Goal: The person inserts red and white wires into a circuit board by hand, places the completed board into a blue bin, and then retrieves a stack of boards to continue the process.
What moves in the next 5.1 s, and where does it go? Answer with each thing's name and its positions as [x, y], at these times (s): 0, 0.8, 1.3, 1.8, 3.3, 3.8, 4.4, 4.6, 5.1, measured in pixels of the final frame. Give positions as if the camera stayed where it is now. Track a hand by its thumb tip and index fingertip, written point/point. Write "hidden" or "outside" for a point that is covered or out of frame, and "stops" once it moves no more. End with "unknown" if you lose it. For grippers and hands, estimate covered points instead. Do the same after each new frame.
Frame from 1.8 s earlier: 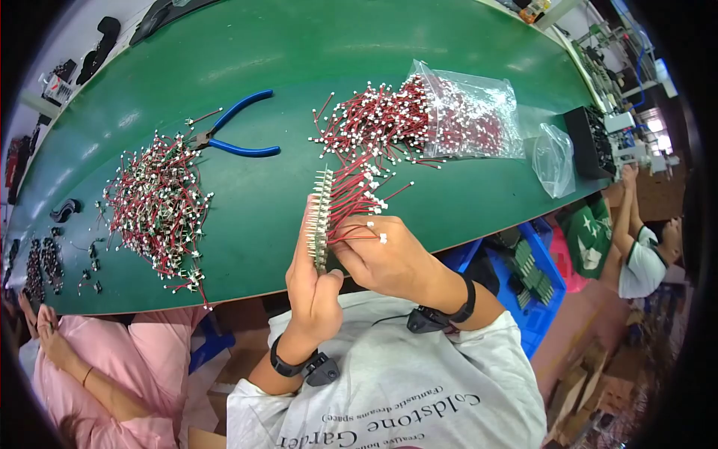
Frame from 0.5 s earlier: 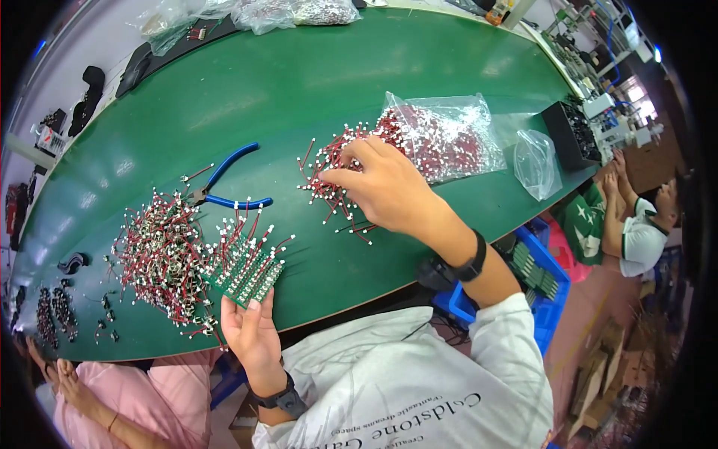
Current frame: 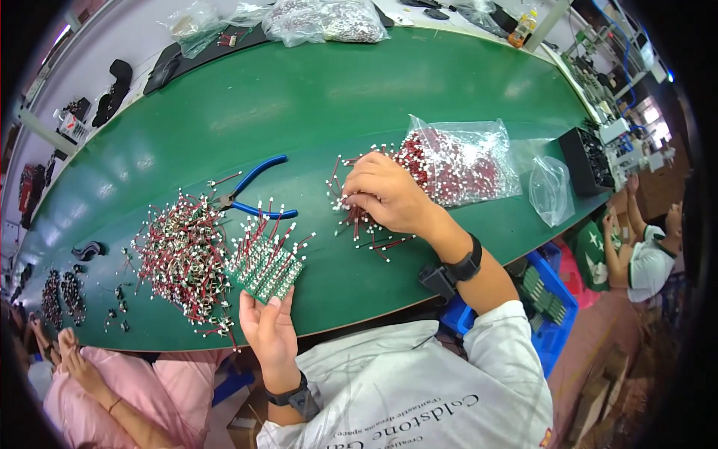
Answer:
green circuit board with wires: [264, 268] [284, 247] [284, 245] [285, 242] [314, 230] [314, 234] [288, 237] [275, 236] [277, 233]
small bunch of red wires with white connectors: [350, 202] [354, 184] [343, 216] [350, 238] [346, 238] [346, 237] [334, 234] [333, 247] [330, 250]
left hand: [277, 298]/[259, 273] [299, 274]/[280, 252] [302, 271]/[281, 251] [307, 266]/[284, 246] [337, 265]/[313, 240] [335, 271]/[311, 248] [303, 261]/[288, 246] [295, 262]/[277, 247] [300, 260]/[280, 245]
right hand: [353, 201]/[351, 195] [353, 188]/[343, 179] [344, 227]/[337, 222] [342, 252]/[344, 247] [341, 253]/[334, 242] [338, 253]/[337, 245] [337, 246]/[335, 230] [340, 258]/[327, 239] [336, 253]/[326, 249]

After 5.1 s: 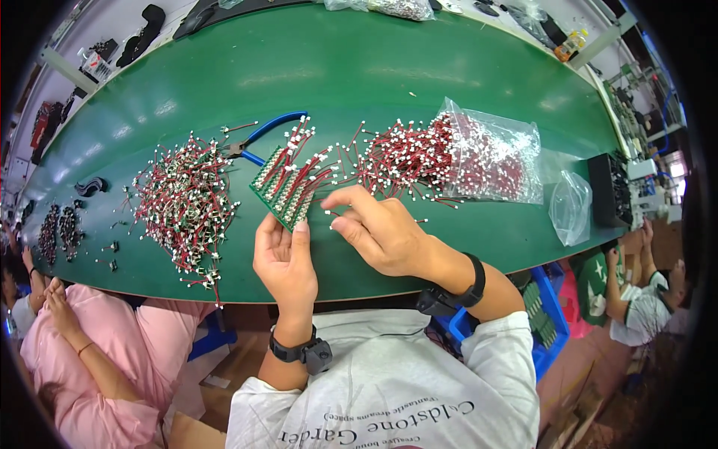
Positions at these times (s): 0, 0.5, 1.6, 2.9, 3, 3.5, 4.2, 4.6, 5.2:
green circuit board with wires: [283, 190] [312, 197] [314, 206] [315, 223] [314, 225] [308, 223] [308, 221] [311, 220] [308, 225]
small bunch of red wires with white connectors: [335, 216] [344, 225] hidden [353, 220] [352, 222] [343, 221] hidden hidden hidden
left hand: [302, 222]/[284, 203] [333, 238]/[311, 210] [322, 248]/[313, 225] [327, 268]/[316, 241] [328, 269]/[317, 244] [324, 269]/[314, 243] [320, 270]/[307, 237] [323, 270]/[309, 237] [326, 277]/[311, 245]
right hand: [341, 220]/[331, 215] [341, 228]/[336, 220] [344, 236]/[345, 231] [341, 251]/[340, 246] [341, 253]/[339, 248] [335, 254]/[330, 248] [333, 248]/[329, 241] [336, 248]/[331, 238] [341, 261]/[332, 248]

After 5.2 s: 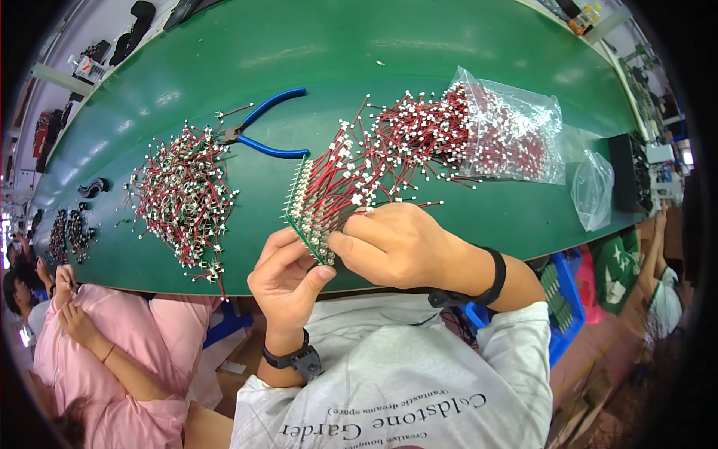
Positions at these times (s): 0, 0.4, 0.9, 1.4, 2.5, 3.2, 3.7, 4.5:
green circuit board with wires: [310, 213] [309, 218] [274, 205] [257, 213] [290, 184] [297, 188] [298, 196] [308, 202]
small bunch of red wires with white connectors: hidden hidden hidden [363, 182] [351, 192] [335, 223] [334, 230] [340, 224]
left hand: [332, 269]/[314, 235] [333, 272]/[313, 242] [281, 247]/[272, 223] [267, 249]/[257, 227] [310, 226]/[291, 206] [325, 236]/[301, 212] [325, 242]/[303, 221] [334, 252]/[312, 229]
right hand: [348, 251]/[335, 239] [351, 251]/[336, 238] [344, 207]/[337, 192] [373, 186]/[364, 176] [359, 195]/[354, 192] [343, 231]/[339, 222] [339, 237]/[338, 229] [337, 243]/[337, 234]

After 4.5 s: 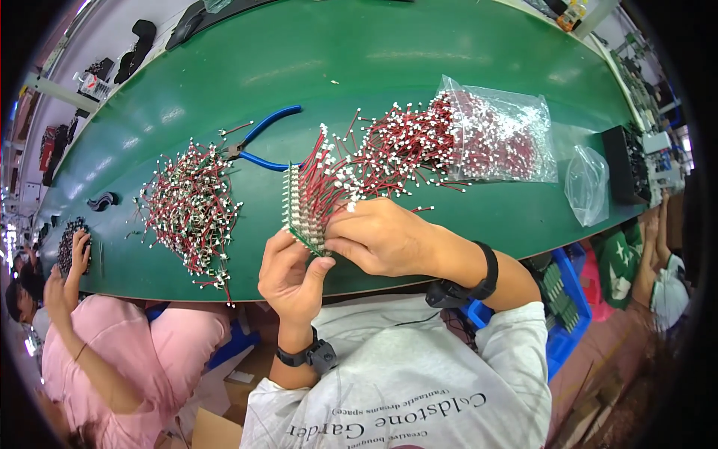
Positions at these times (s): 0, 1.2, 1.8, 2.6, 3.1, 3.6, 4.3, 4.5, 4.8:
green circuit board with wires: [305, 211] [298, 159] [286, 219] [275, 223] [276, 226] [287, 219] [287, 225] [285, 225] [232, 233]
small bunch of red wires with white connectors: [334, 230] [355, 154] [342, 211] [334, 205] [333, 206] hidden hidden hidden hidden
left hand: [331, 257]/[310, 235] [422, 422]/[479, 416] [308, 261]/[312, 220] [303, 233]/[297, 212] [307, 235]/[295, 211] [321, 237]/[314, 222] [321, 241]/[314, 230] [315, 239]/[309, 224] [259, 243]/[245, 220]
right hand: [332, 247]/[331, 239] [344, 163]/[355, 167] [328, 219]/[321, 217] [336, 211]/[337, 206] [338, 216]/[336, 210] [342, 222]/[334, 210] [339, 224]/[329, 215] [338, 222]/[330, 214] [389, 223]/[375, 214]

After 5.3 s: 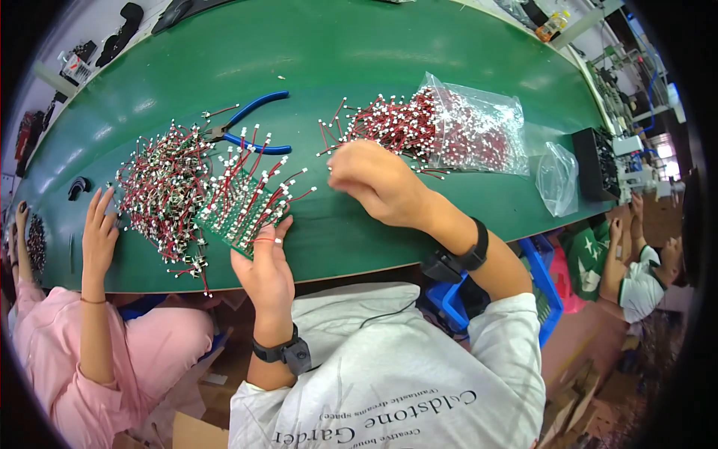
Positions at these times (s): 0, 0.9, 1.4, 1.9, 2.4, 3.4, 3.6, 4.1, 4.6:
green circuit board with wires: [241, 211] [245, 213] [261, 209] [265, 212] [277, 212] [225, 212] [222, 210] [250, 203] [269, 202]
small bunch of wires with white connectors: [332, 171] [295, 203] [309, 199] [309, 210] [306, 203] [300, 189] [299, 189] [300, 193] [310, 199]
left hand: [266, 224]/[254, 203] [278, 217]/[265, 200] [295, 218]/[286, 204] [301, 221]/[293, 207] [305, 224]/[300, 209] [255, 219]/[238, 197] [253, 217]/[237, 195] [286, 215]/[272, 195] [306, 217]/[298, 201]
right hand: [339, 186]/[338, 182] [304, 208]/[302, 200] [311, 212]/[304, 196] [312, 212]/[314, 200] [316, 221]/[314, 207] [321, 185]/[308, 181] [319, 186]/[302, 183] [309, 198]/[307, 190] [315, 207]/[310, 192]

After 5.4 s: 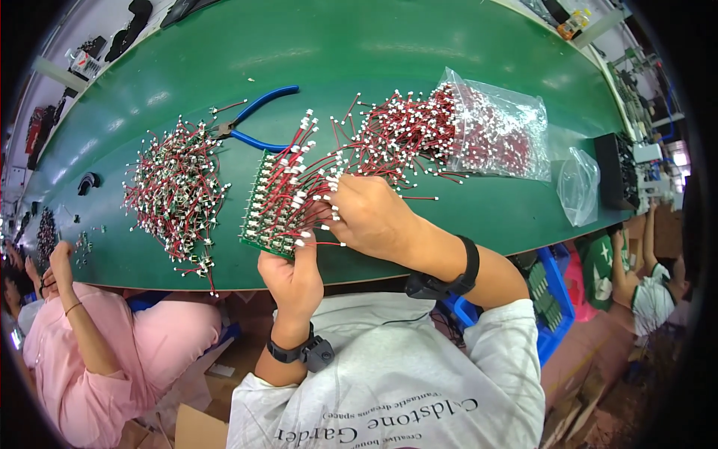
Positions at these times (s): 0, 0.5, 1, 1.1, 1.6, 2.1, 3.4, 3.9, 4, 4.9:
green circuit board with wires: [273, 208] [224, 211] [241, 213] [246, 209] [270, 203] [289, 211] [316, 209] stops
small bunch of red wires with white connectors: hidden hidden [392, 179] [399, 184] [398, 190] [367, 236] [352, 229] stops
left hand: [308, 227]/[307, 211] [254, 229]/[247, 201] [265, 232]/[265, 205] [268, 233]/[269, 206] [294, 233]/[292, 203] [316, 241]/[313, 211] [339, 245]/[338, 222] [334, 243]/[336, 217] [335, 245]/[335, 219] [336, 247]/[340, 223]
right hand: [328, 212]/[321, 198] [394, 201]/[393, 187] [399, 200]/[401, 195] [404, 199]/[407, 195] [408, 197]/[404, 190] [381, 241]/[377, 237] [356, 238]/[359, 231] [358, 240]/[357, 230] stops

